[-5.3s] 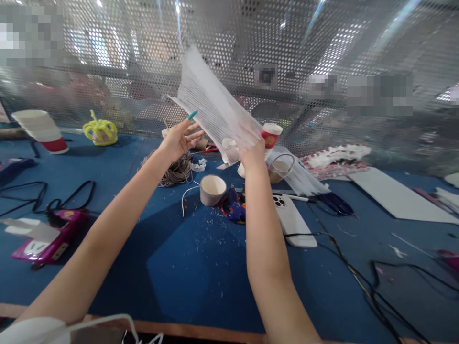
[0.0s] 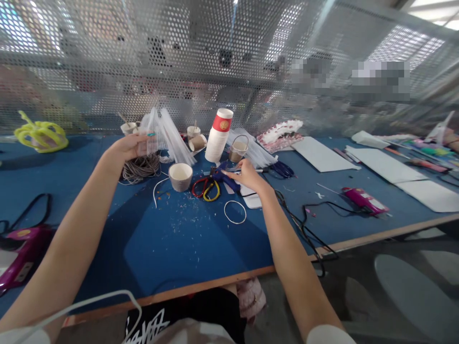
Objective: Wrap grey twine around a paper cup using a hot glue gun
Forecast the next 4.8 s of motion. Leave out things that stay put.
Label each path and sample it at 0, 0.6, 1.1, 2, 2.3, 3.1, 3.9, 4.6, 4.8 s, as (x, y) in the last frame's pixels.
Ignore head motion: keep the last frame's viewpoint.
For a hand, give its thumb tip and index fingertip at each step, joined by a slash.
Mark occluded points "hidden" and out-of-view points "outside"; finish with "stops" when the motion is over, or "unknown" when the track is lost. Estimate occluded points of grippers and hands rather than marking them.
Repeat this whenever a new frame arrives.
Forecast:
white pleated mesh fabric: (165, 134) (164, 134) (162, 134) (160, 135) (155, 127) (157, 120) (162, 124) (166, 133) (168, 134)
red and yellow scissors: (208, 188) (208, 188) (203, 186) (221, 175) (204, 133) (190, 130) (193, 131) (190, 136) (194, 132)
blue hot glue gun: (227, 180) (208, 175) stops
white smartphone: (250, 193) (259, 193) (254, 190) stops
left hand: (150, 138)/(154, 134) (148, 137)/(153, 131) (148, 134)/(150, 129) (145, 129)/(142, 128) (135, 108)/(134, 106) (162, 123)/(132, 86) (163, 130)/(150, 106) (169, 139)/(164, 121) (172, 143)/(168, 124)
right hand: (226, 175)/(235, 166) (238, 184)/(250, 164) (199, 190)/(210, 184) (211, 181)/(218, 179) (187, 146)/(196, 140) (176, 114)/(179, 128) (179, 127)/(179, 126) (181, 134)/(181, 130) (183, 130)/(185, 127)

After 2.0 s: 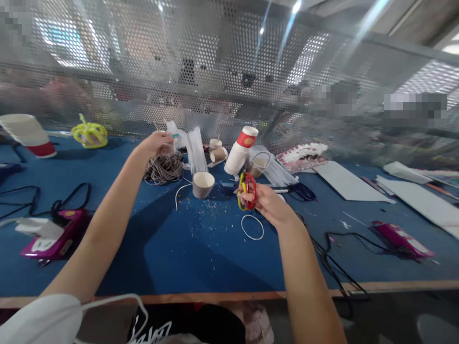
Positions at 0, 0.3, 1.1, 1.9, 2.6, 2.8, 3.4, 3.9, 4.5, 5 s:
white pleated mesh fabric: (189, 145) (187, 138) (192, 132) (194, 136) (195, 144) (196, 145) (195, 150) (193, 146) (188, 143) (191, 146)
red and yellow scissors: (247, 189) (234, 147) (220, 143) (222, 145) (216, 149) (221, 146) (216, 149) (217, 149) (214, 150) (218, 149)
left hand: (177, 139)/(175, 138) (174, 121)/(173, 119) (195, 135)/(175, 103) (193, 141)/(185, 120) (196, 150)/(193, 134) (198, 153)/(197, 137) (188, 142)/(185, 133) (195, 144)/(188, 130) (198, 144)/(198, 137) (193, 146)/(194, 140)
right hand: (236, 193)/(242, 192) (222, 159)/(228, 154) (211, 129)/(210, 141) (210, 141)/(209, 140) (209, 147)/(208, 142) (211, 144)/(213, 141) (209, 145)/(208, 143) (211, 145)/(209, 143) (207, 147)/(204, 145) (210, 144)/(211, 145)

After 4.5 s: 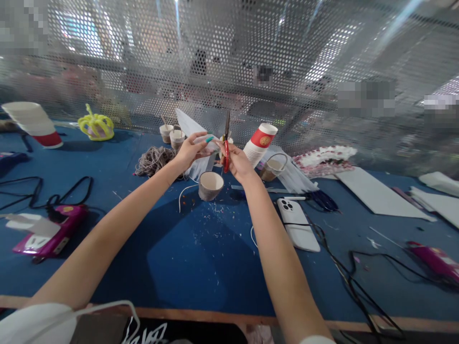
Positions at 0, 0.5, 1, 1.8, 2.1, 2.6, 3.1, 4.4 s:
red and yellow scissors: (226, 149) (230, 148) (241, 164) (236, 169) (235, 169) (235, 169) (233, 169) (231, 167)
right hand: (217, 146)/(214, 143) (221, 142)/(221, 143) (232, 148)/(231, 167) (220, 161)/(229, 181) (221, 161)/(229, 179) (222, 162)/(227, 178) (219, 167)/(228, 178) (217, 162)/(225, 175)

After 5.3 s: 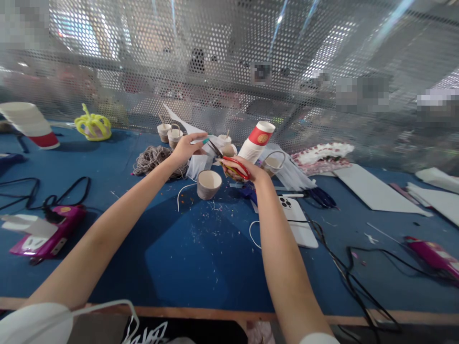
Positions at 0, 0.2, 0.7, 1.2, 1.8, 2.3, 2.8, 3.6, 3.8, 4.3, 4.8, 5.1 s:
left hand: (206, 142)/(207, 134) (206, 145)/(207, 134) (207, 150)/(208, 130) (205, 153)/(209, 130) (204, 153)/(209, 130) (204, 152)/(209, 130) (205, 153)/(210, 131) (206, 154)/(211, 131) (205, 153)/(209, 129) (202, 135)/(208, 132) (204, 152)/(209, 132) (204, 152)/(209, 131)

